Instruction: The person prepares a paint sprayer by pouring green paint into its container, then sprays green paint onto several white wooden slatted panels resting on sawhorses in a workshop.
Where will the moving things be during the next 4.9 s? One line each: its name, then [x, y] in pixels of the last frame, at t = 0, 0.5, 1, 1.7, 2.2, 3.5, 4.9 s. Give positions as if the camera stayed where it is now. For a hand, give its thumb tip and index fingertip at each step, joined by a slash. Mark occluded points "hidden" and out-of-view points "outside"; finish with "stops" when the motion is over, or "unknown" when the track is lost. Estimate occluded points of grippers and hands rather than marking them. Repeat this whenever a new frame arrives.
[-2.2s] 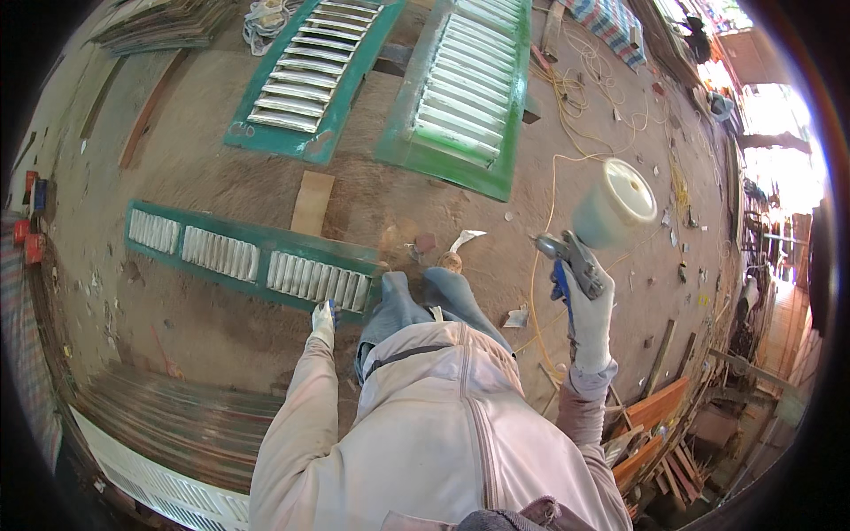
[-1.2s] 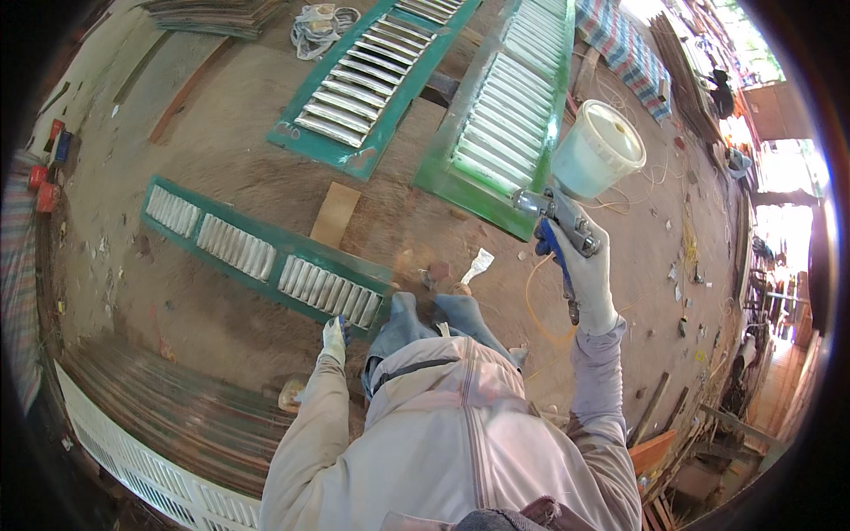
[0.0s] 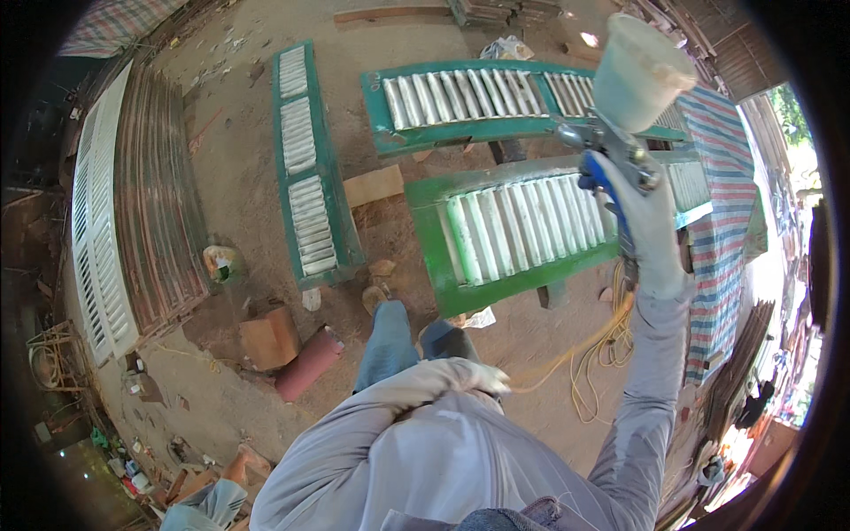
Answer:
paint spray gun with white cup: [622, 126] [498, 143] [553, 138] [493, 117] [595, 133] [542, 191] [516, 198]
yellow air hose: [584, 345] [520, 353] [525, 351] [520, 349] [564, 336] [526, 364] [505, 380]
left hand: [511, 392]/[507, 387] [405, 377]/[413, 361] [412, 372]/[422, 362] [410, 369]/[420, 354] [461, 360]/[464, 350] [447, 361]/[441, 363] [442, 359]/[433, 365]
right hand: [595, 163]/[592, 143] [482, 171]/[477, 161] [522, 154]/[526, 149] [474, 137]/[478, 135] [570, 144]/[573, 142] [515, 213]/[517, 195] [490, 224]/[496, 203]

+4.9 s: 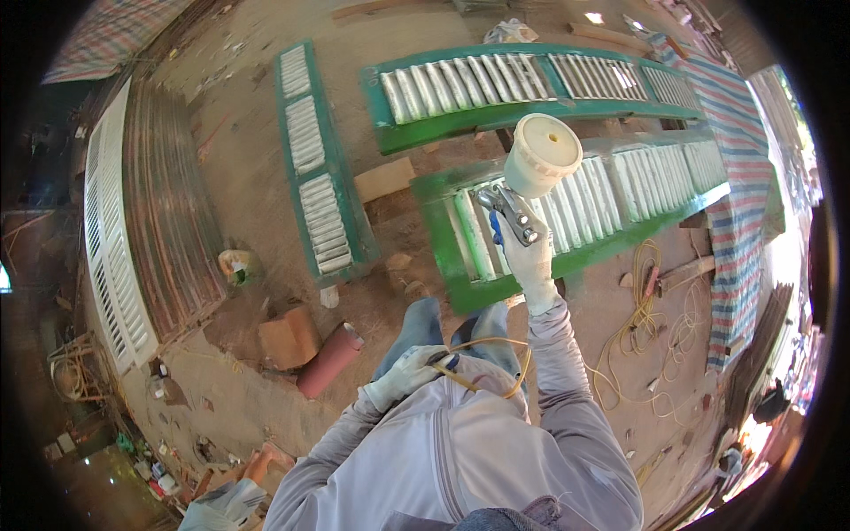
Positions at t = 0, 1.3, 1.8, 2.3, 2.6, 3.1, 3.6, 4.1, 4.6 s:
paint spray gun with white cup: [523, 190] [635, 159] [667, 140] [591, 124] [603, 118] [678, 126] [681, 113] [648, 97] [663, 114]
yellow air hose: [518, 380] [632, 337] [626, 329] [621, 336] [621, 328] [677, 288] [702, 275] [685, 276] [691, 279]
left hand: [453, 359]/[446, 365] [574, 352]/[566, 349] [556, 346]/[554, 347] [546, 349]/[550, 348] [550, 348]/[555, 344] [622, 316]/[620, 318] [665, 298]/[662, 301] [648, 299]/[642, 304] [649, 296]/[646, 298]
right hand: [497, 219]/[503, 196] [623, 178]/[619, 170] [646, 147]/[644, 138] [582, 142]/[576, 139] [590, 131]/[589, 130] [665, 133]/[662, 133] [672, 123]/[670, 119] [642, 106]/[642, 103] [658, 127]/[654, 126]

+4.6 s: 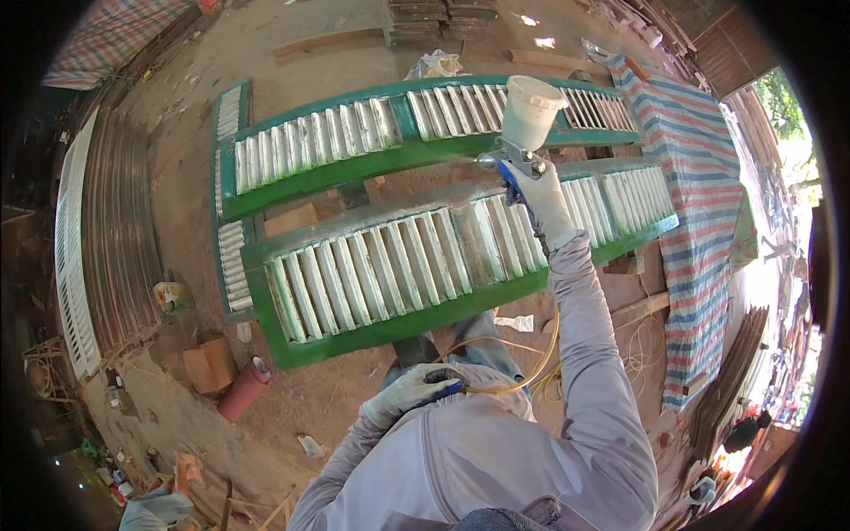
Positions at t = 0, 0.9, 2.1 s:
paint spray gun with white cup: [519, 145] [521, 176] [574, 132]
yellow air hose: [542, 364] [557, 371] [600, 328]
left hand: [459, 384]/[464, 383] [488, 386]/[491, 384] [536, 354]/[535, 353]
right hand: [507, 164]/[508, 163] [515, 200]/[511, 190] [566, 147]/[562, 146]

